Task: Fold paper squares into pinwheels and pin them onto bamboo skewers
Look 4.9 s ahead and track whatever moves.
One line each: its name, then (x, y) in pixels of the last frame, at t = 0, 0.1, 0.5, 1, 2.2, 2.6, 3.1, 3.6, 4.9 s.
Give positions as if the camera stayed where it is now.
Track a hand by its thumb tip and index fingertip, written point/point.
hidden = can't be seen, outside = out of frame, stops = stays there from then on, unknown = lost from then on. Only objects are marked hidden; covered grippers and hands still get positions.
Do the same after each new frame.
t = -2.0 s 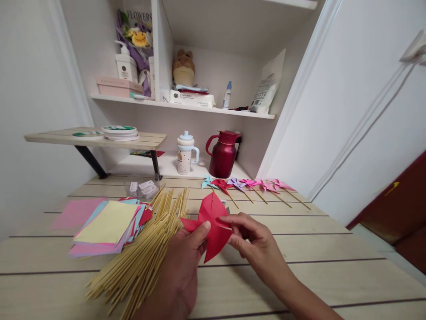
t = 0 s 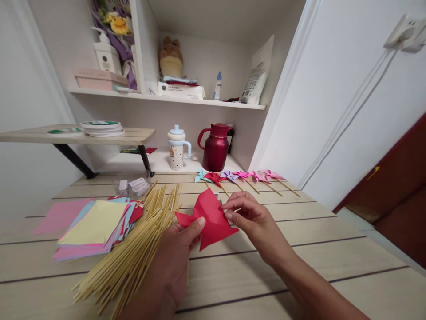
left hand: (210, 215)/(210, 214) (209, 215)/(210, 212) (211, 218)/(212, 216) (208, 215)/(209, 215) (211, 219)/(215, 218) (213, 219)/(214, 219) (207, 213)/(208, 214) (210, 218)/(213, 220) (212, 221)/(215, 222)
right hand: (226, 213)/(223, 210) (224, 217)/(221, 213) (220, 232)/(213, 224) (225, 223)/(212, 228) (216, 232)/(213, 235) (217, 224)/(217, 230) (222, 224)/(215, 223) (215, 235)/(212, 235) (213, 225)/(218, 232)

